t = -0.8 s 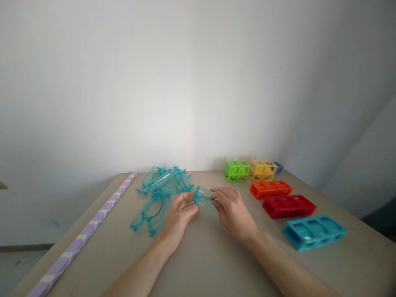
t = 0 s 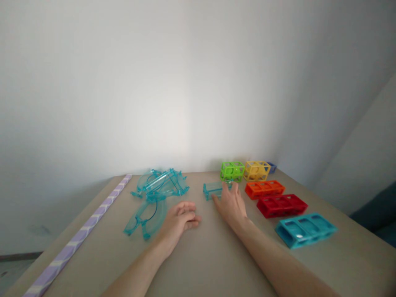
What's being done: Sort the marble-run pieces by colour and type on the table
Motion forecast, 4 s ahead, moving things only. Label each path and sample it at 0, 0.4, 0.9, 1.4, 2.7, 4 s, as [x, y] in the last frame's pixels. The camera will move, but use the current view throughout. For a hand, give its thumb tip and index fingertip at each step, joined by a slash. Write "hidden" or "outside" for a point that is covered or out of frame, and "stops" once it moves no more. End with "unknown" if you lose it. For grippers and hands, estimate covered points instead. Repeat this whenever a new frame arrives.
left hand: [195, 213]/[196, 207] [196, 214]/[196, 207] [197, 214]/[196, 209] [196, 215]/[196, 209] [176, 206]/[174, 189] [174, 203]/[169, 200]
right hand: [215, 194]/[222, 185] [214, 193]/[221, 187] [211, 196]/[218, 188] [213, 193]/[222, 189] [201, 210]/[195, 204] [182, 189]/[188, 179]

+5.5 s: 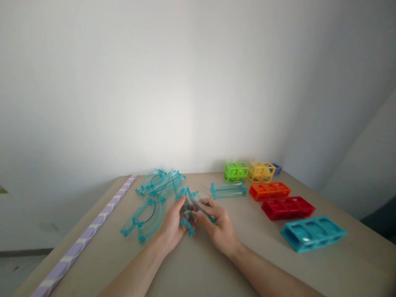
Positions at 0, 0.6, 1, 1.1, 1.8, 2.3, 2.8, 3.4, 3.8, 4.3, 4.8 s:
small clear teal curved tube: [195, 210] [191, 212] [189, 213] [189, 212] [196, 217] [194, 222] [196, 224] [197, 230] stops
left hand: [186, 195]/[191, 203] [189, 199]/[186, 199] [186, 195]/[183, 201] [186, 194]/[183, 201] [196, 204]/[192, 206] [199, 208]/[193, 211] [201, 210]/[197, 211] [200, 209]/[196, 198] [200, 209]/[198, 200] [201, 209]/[199, 200] [202, 212]/[199, 198]
right hand: [198, 212]/[192, 219] [195, 231]/[186, 207] [203, 228]/[183, 212] [201, 226]/[183, 212] [199, 209]/[208, 219] [198, 209]/[198, 221] [200, 209]/[199, 220] [198, 211]/[194, 220] [198, 213]/[195, 223] [198, 215]/[199, 223] [199, 215]/[199, 224]

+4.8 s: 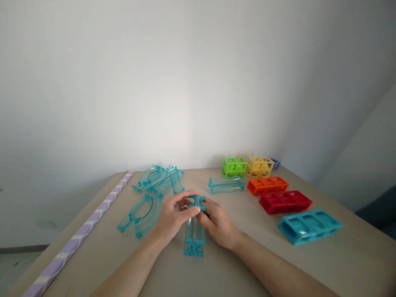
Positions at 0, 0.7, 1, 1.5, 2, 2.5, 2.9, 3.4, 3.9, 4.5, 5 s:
small clear teal curved tube: [195, 227] [200, 213] [197, 208] [222, 206] [227, 201] [236, 201] [239, 199] stops
large clear teal curved tube: [142, 213] [142, 213] [142, 213] [142, 213] [142, 213] [142, 213] [142, 213] [142, 213] [142, 213] [134, 212] [161, 201]
left hand: [199, 207]/[197, 193] [189, 199]/[192, 204] [194, 204]/[196, 203] [195, 209]/[198, 205] [195, 210]/[197, 207] [194, 210]/[198, 208] [195, 211]/[198, 211] [191, 210]/[197, 209] [167, 199]/[168, 190] [160, 204]/[147, 197] [168, 188]/[163, 186]
right hand: [196, 210]/[196, 219] [202, 205]/[197, 204] [202, 206]/[192, 207] [226, 205]/[218, 205] [205, 207]/[204, 200] [223, 207]/[213, 199] [227, 206]/[216, 200] [225, 206]/[208, 198] [210, 217]/[194, 218] [206, 217]/[193, 218] [200, 215]/[191, 212]

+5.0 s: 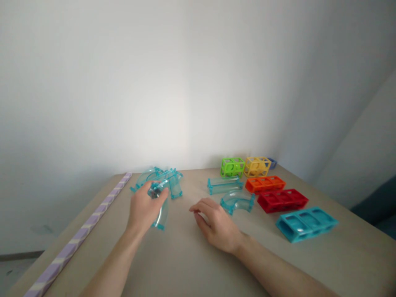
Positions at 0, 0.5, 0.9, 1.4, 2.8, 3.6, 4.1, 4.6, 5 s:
large clear teal curved tube: [160, 202] [184, 216] [185, 216] [178, 219] [188, 224] [192, 224] [179, 213] [178, 215] [178, 220]
left hand: [166, 189]/[162, 187] [187, 196]/[187, 193] [178, 190]/[182, 193] [180, 190]/[183, 205] [186, 194]/[185, 200] [186, 194]/[186, 200] [174, 193]/[177, 194] unknown
right hand: [199, 215]/[190, 213] [194, 211]/[198, 218] [194, 212]/[199, 219] [191, 222]/[198, 224] [191, 213]/[196, 220] [195, 208]/[198, 221] [201, 206]/[196, 210] [190, 217]/[192, 222] [190, 228]/[191, 235]

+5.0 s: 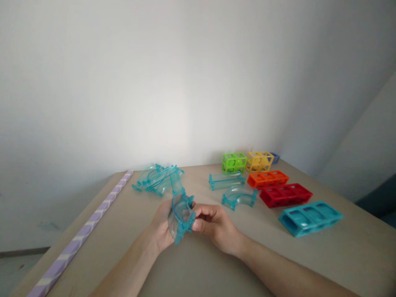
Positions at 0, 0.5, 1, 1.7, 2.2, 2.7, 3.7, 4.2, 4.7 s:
large clear teal curved tube: [180, 217] [182, 221] [193, 215] [191, 237] [183, 234] [240, 221] [254, 221] stops
left hand: [187, 197]/[186, 204] [181, 194]/[183, 194] [187, 194]/[187, 201] [191, 195]/[189, 203] [197, 211]/[198, 217] [193, 201]/[191, 215] [170, 190]/[170, 190] [159, 189]/[159, 186] [153, 187]/[154, 185]
right hand: [192, 224]/[194, 232] [194, 217]/[192, 220] [190, 230]/[195, 206] [193, 217]/[189, 214] [189, 261]/[175, 230] [235, 240]/[228, 235] [184, 240]/[175, 237] [188, 235]/[178, 236] [189, 236]/[178, 236]

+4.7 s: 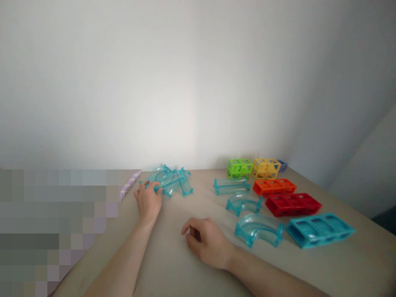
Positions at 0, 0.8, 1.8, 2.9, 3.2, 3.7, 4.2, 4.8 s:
clear teal straight half-tube: [160, 181] [187, 185] [197, 204] [198, 204] [205, 199] [194, 205] [190, 210] [188, 210]
clear teal straight half-tube: [170, 184] hidden [176, 186] [171, 182] [180, 190] [182, 212] stops
left hand: [159, 188]/[160, 187] [184, 191]/[180, 199] [176, 196]/[174, 189] [173, 186]/[176, 185] [187, 191]/[189, 194] [188, 188]/[189, 201] [182, 182]/[186, 197] [180, 181]/[181, 195]
right hand: [192, 238]/[182, 238] [192, 216]/[194, 200] [196, 215]/[203, 222] [196, 215]/[197, 221] [199, 210]/[203, 219] [192, 223]/[195, 231] [190, 226]/[198, 233] [190, 224]/[199, 233]

